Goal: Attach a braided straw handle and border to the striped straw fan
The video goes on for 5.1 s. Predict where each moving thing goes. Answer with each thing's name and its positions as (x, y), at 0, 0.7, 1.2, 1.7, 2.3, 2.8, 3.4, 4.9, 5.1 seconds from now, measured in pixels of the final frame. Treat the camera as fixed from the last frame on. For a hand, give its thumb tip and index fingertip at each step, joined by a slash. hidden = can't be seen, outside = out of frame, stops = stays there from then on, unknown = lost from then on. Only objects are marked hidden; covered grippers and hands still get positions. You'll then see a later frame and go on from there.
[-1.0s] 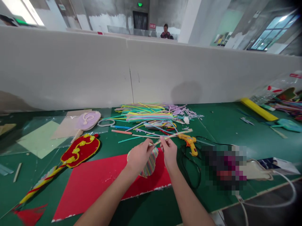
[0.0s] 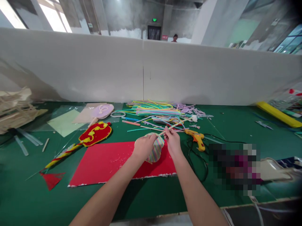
braided pastel strip: (172, 127) (176, 125) (173, 126) (174, 127) (174, 128) (177, 129) (177, 130) (178, 152) (173, 154)
left hand: (154, 140)/(157, 141) (157, 140)/(158, 140) (159, 141)/(159, 147) (156, 142)/(157, 143) (157, 140)/(158, 143) (155, 139)/(157, 142) (156, 141)/(158, 147) (117, 144)/(118, 140) (117, 143)/(119, 140)
right hand: (166, 127)/(166, 134) (168, 128)/(168, 136) (168, 128)/(167, 134) (171, 127)/(172, 134) (172, 127)/(172, 133) (176, 126)/(174, 132) (177, 125)/(176, 132) (176, 151)/(175, 152) (170, 153)/(170, 154)

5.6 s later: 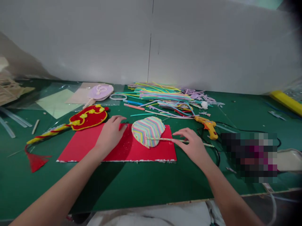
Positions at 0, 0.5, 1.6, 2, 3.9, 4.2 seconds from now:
braided pastel strip: (181, 141) (179, 143) (180, 150) stops
yellow hot glue gun: (209, 126) (209, 126) (209, 126) (209, 126) hidden (204, 117)
left hand: (126, 125)/(126, 119) (136, 124)/(135, 118) (145, 148)/(147, 148) (146, 147)/(147, 148) (139, 138)/(147, 132) (140, 137)/(148, 131)
right hand: (173, 141)/(174, 138) (171, 143)/(169, 144) (170, 150)/(167, 150) (170, 150)/(166, 150) unknown

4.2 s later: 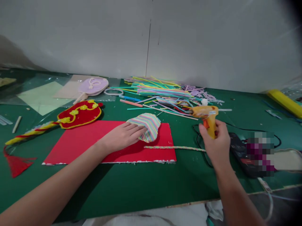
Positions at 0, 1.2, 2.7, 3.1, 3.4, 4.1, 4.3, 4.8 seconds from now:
striped pastel fan: (145, 127) (147, 124) (147, 124) (147, 124) (147, 124) (143, 132) stops
yellow hot glue gun: (208, 116) (185, 129) (189, 130) (190, 130) (190, 130) (200, 123) (198, 123) (198, 125)
left hand: (138, 136)/(146, 130) (144, 131)/(151, 126) (143, 131)/(150, 125) (142, 131)/(150, 125) (142, 131)/(150, 125) (141, 142)/(151, 140) (138, 143)/(147, 141) (137, 147)/(144, 139)
right hand: (200, 126)/(209, 121) (181, 139)/(187, 131) (186, 141)/(191, 134) (187, 140)/(191, 133) (187, 140)/(192, 133) (197, 129)/(204, 126) (191, 133)/(196, 128) (167, 150)/(166, 152)

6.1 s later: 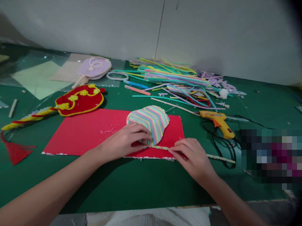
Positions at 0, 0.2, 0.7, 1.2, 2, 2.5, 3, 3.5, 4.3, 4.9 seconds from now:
braided pastel strip: (190, 153) (190, 153) (192, 151) (189, 143) (188, 136) (188, 134) stops
right hand: (173, 151)/(172, 153) (173, 150)/(172, 153) (172, 149)/(171, 150) (171, 145)/(168, 144) (166, 142)/(161, 141) (165, 141)/(161, 142) (164, 141)/(160, 140) (163, 141)/(158, 138) (164, 140)/(158, 139) (166, 137)/(155, 142)

